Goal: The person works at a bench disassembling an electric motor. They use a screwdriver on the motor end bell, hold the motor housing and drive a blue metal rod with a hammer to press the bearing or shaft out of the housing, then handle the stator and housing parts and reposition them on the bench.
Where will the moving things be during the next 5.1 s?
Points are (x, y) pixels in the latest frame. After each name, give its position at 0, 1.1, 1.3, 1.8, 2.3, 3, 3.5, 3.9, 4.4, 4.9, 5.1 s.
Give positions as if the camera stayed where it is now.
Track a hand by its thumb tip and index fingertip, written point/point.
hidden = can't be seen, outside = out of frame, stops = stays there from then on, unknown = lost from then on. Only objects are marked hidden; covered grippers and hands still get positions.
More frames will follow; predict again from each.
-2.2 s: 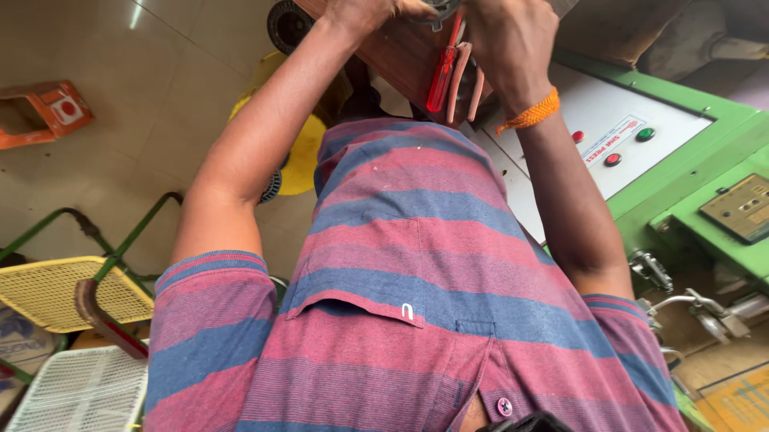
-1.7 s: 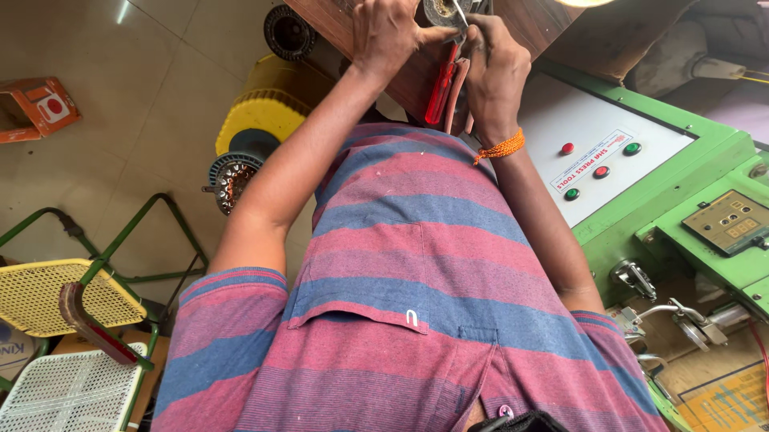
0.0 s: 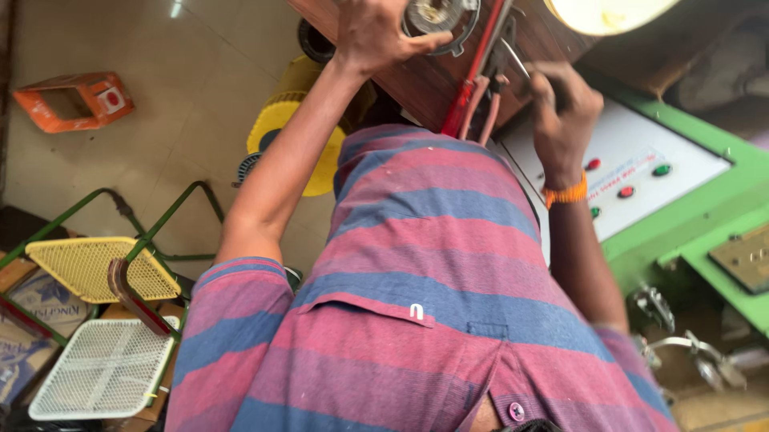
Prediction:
grey metal motor housing: (440, 17) (363, 19) (365, 19) outside outside outside (411, 26) (429, 32) (423, 36) (405, 46) (411, 52)
small green-handled screwdriver: (519, 64) (446, 7) outside stops
left hand: (426, 26)/outside (347, 43)/(346, 11) (333, 44)/(352, 11) (352, 29)/outside outside (366, 20)/outside (445, 73)/outside (452, 71)/outside (436, 76)/(422, 17) (432, 85)/(374, 9) (445, 88)/(401, 13)
right hand: (538, 77)/(532, 77) (462, 11)/outside outside outside outside (460, 49)/(455, 13) (474, 36)/(479, 23) (446, 53)/(446, 34) (442, 66)/(454, 63) (513, 37)/(526, 34) (455, 67)/(461, 51)

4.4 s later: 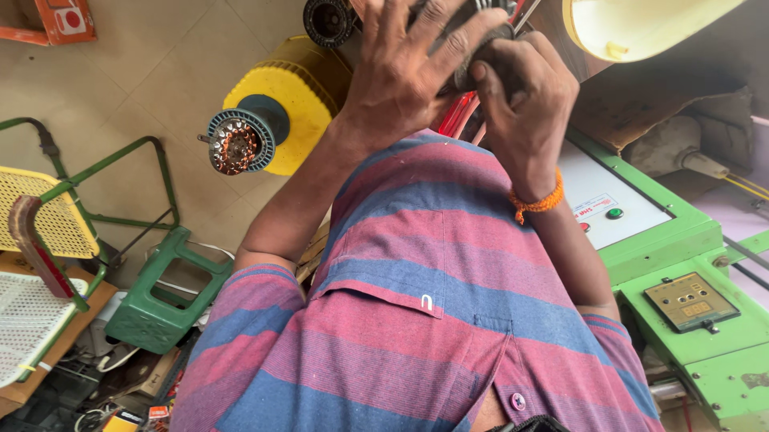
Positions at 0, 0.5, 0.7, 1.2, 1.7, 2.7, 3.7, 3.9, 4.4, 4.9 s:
grey metal motor housing: (475, 42) (461, 44) (463, 53) (452, 52) (472, 49) (443, 15) (435, 64) stops
left hand: (471, 85)/(483, 23) (470, 91)/outside (480, 98)/(472, 10) (470, 96)/(467, 14) (481, 88)/(467, 3) (469, 59)/outside (402, 62)/(407, 5) outside (450, 289)/(457, 296) (442, 290)/(461, 298)
right hand: (482, 77)/(493, 77) (560, 68)/(561, 73) (501, 79)/(512, 66) (474, 74)/(479, 61) (505, 68)/(515, 47) (497, 99)/(491, 92) (447, 245)/(460, 226) (428, 284)/(441, 280) outside (314, 366)/(317, 363)

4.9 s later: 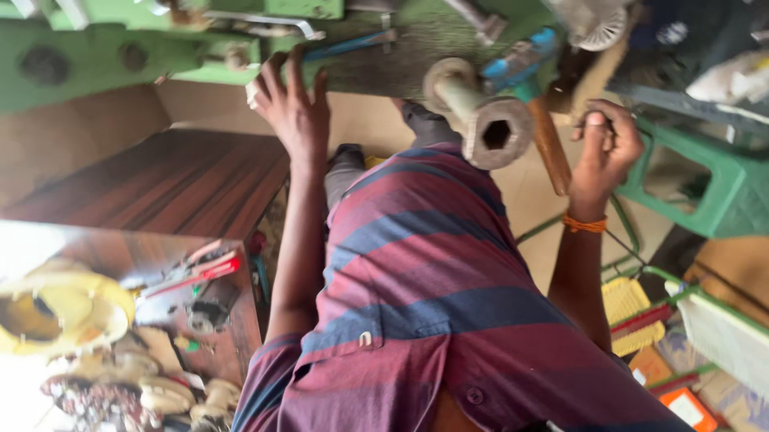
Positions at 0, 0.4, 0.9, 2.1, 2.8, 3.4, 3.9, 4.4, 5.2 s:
grey metal motor housing: (211, 307) (211, 307) hidden (202, 289) (268, 202) (232, 332) (237, 351) (202, 287) (450, 47)
blue metal chisel rod: (346, 47) (294, 118) (246, 130) (326, 244) hidden hidden hidden (177, 225) (509, 135)
flanged metal pipe: (473, 108) (473, 108) (473, 108) (473, 108) (496, 80) (140, 231) (128, 237) (99, 301) (99, 301)
left hand: (325, 72)/(299, 47) (297, 118)/(287, 106) (257, 147)/(258, 133) (225, 300)/(177, 302) (308, 211)/(234, 192) (271, 305)/(222, 336) (272, 322)/(237, 348) (249, 278)/(190, 284) (434, 79)/(417, 4)
right hand: (593, 116)/(589, 110) (560, 128)/(553, 120) (309, 158)/(307, 133) (380, 331)/(340, 310) (481, 84)/(498, 32) (190, 214)/(170, 196) (145, 225)/(145, 210) (178, 208)/(183, 204) (530, 157)/(534, 127)

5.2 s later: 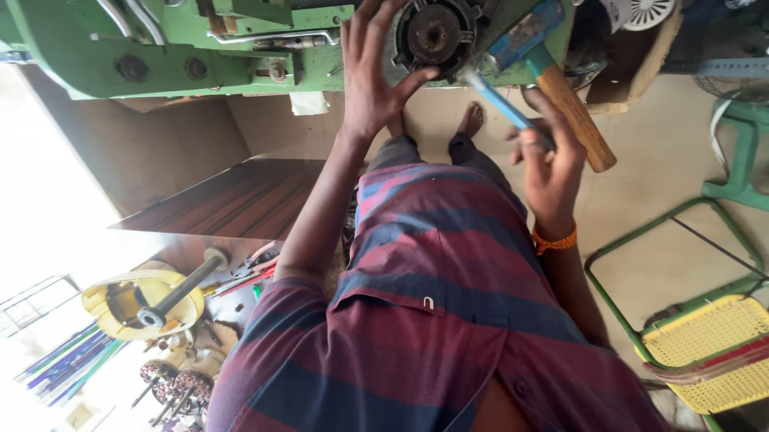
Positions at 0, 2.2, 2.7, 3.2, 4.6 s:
grey metal motor housing: (435, 34) hidden (432, 57) (427, 56) (416, 69)
blue metal chisel rod: (505, 106) hidden (476, 40) (474, 36) (454, 52)
right hand: (533, 127)/(535, 97) (506, 43)/(510, 55) (532, 52)/(526, 46) (528, 46)/(533, 38) (601, 99)/(620, 91)

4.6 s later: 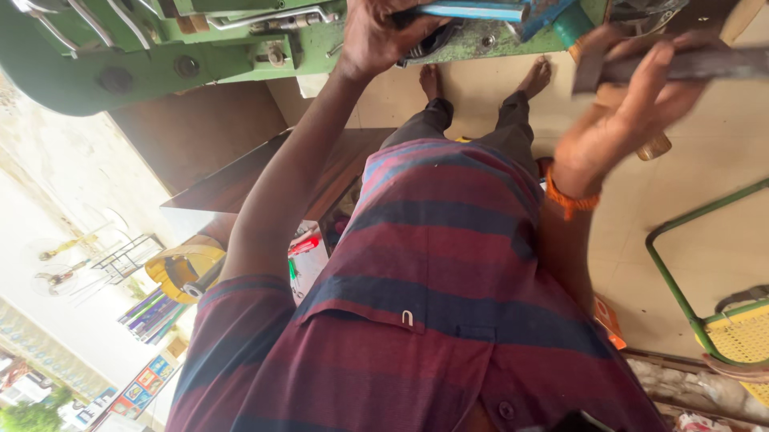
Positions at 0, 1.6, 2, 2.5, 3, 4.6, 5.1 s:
grey metal motor housing: (427, 36) (428, 16) (424, 30) (419, 35) (417, 38) (379, 32) (379, 32)
blue metal chisel rod: (471, 11) outside outside outside outside (471, 95) outside
dark steel socket bar: (679, 66) outside outside outside hidden (546, 72) (641, 44)
left hand: (440, 23)/(437, 4) (479, 29)/outside (469, 39)/(445, 6) (448, 16)/outside (433, 23)/(421, 1) (437, 120)/(444, 83) unknown
right hand: (655, 61)/(685, 47) outside outside outside outside (495, 87)/(505, 67) (598, 29)/(614, 7)

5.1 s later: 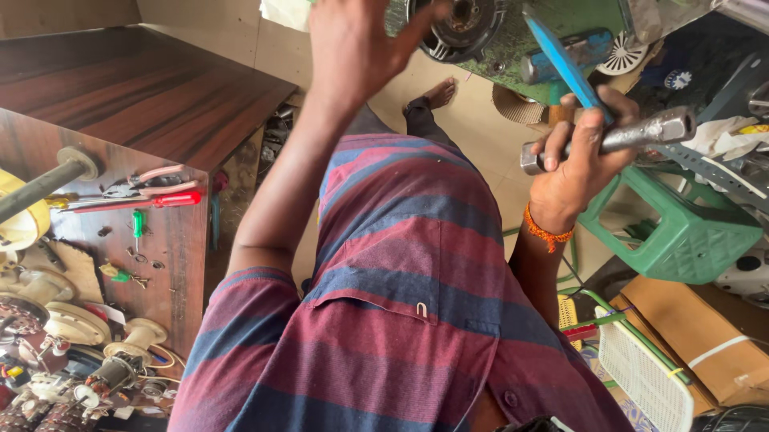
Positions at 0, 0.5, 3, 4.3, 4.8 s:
grey metal motor housing: (454, 24) hidden hidden (469, 48) (466, 64)
blue metal chisel rod: (565, 66) (545, 103) (532, 55) (520, 64) (501, 59)
dark steel socket bar: (610, 139) (596, 165) (602, 109) (564, 93) (630, 131)
right hand: (592, 114)/(599, 100) (568, 136)/(581, 128) (554, 80)/(576, 71) (521, 78)/(535, 68) (683, 196)/(715, 181)

